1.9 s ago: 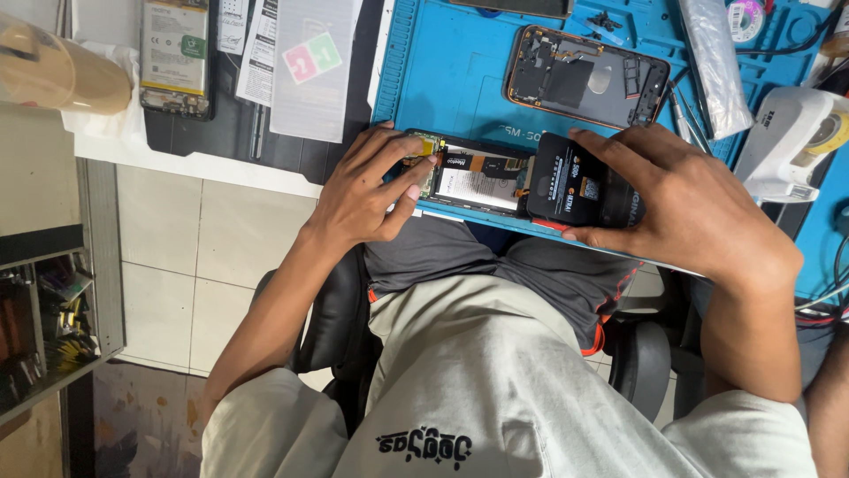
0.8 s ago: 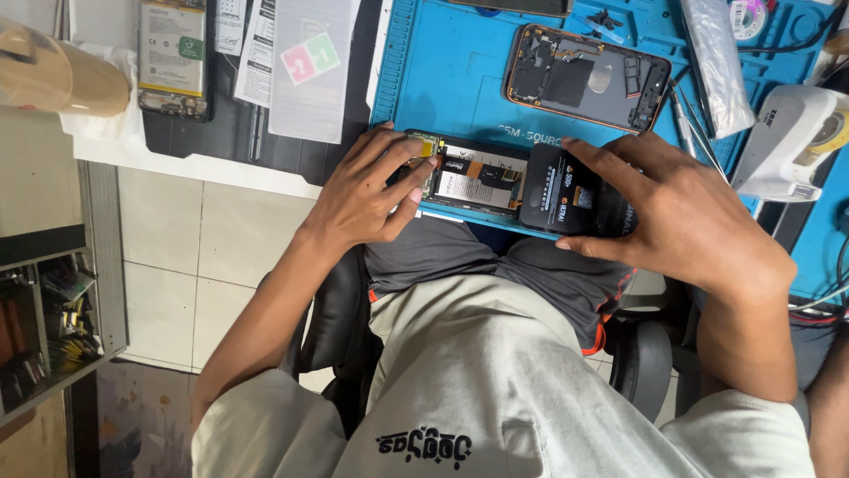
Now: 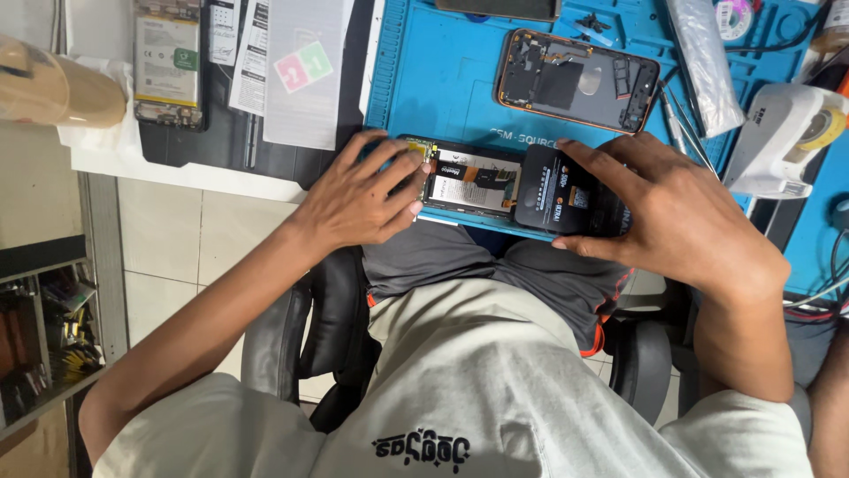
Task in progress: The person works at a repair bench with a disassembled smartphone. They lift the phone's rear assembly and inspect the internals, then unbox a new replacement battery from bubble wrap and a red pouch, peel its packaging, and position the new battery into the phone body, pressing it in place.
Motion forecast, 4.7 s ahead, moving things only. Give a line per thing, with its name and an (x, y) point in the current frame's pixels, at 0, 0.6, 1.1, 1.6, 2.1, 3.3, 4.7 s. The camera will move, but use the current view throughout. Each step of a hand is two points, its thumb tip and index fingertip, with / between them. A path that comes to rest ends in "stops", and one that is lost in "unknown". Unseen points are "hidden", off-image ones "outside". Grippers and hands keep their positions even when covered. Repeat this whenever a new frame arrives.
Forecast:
left hand: (416, 203)/(419, 171) (414, 189)/(424, 166) (428, 178)/(421, 169) (423, 184)/(424, 164) (429, 206)/(424, 174) (437, 202)/(417, 174) (432, 196)/(418, 163)

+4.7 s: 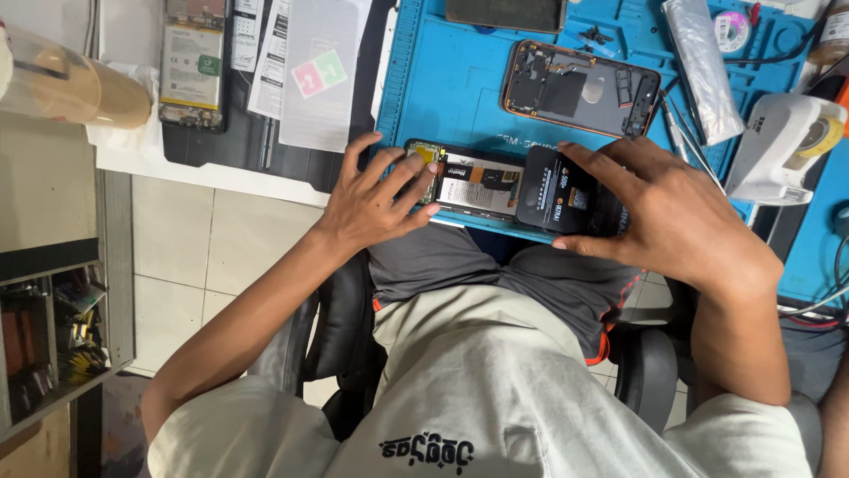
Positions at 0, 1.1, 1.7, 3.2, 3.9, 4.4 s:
black phone screen panel with printed film: (576, 195) (594, 189) (588, 207) (575, 211) stops
left hand: (438, 202)/(426, 170) (434, 194)/(424, 169) (430, 206)/(421, 171) (486, 217)/(499, 193) (481, 211)/(496, 193) (479, 214)/(490, 193)
right hand: (567, 246)/(571, 143) (595, 240)/(598, 149) (579, 250)/(585, 168) (558, 249)/(575, 181) (558, 248)/(572, 176) (557, 248)/(574, 174)

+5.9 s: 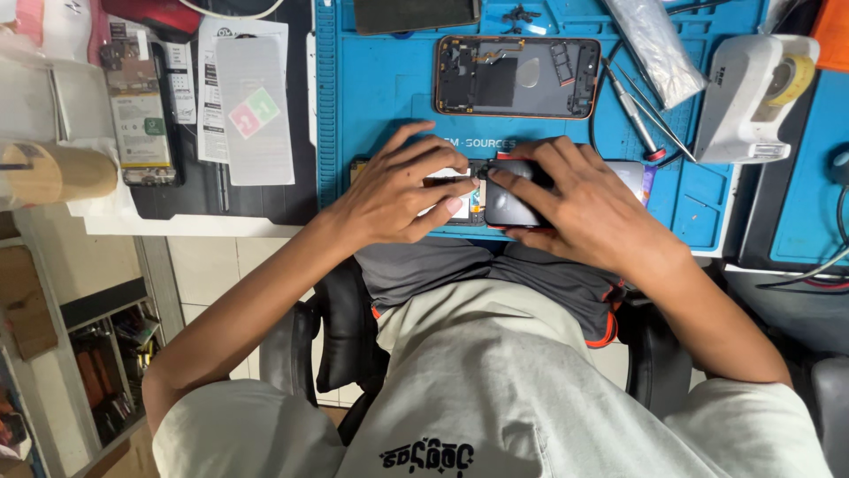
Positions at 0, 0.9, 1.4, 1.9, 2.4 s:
left hand: (457, 202)/(472, 189) (474, 220)/(474, 196) (478, 223)/(477, 196) (480, 220)/(480, 190) (473, 220)/(473, 188)
right hand: (519, 240)/(494, 174) (516, 237)/(492, 185) (516, 236)/(495, 188) (510, 233)/(495, 184) (499, 230)/(501, 184)

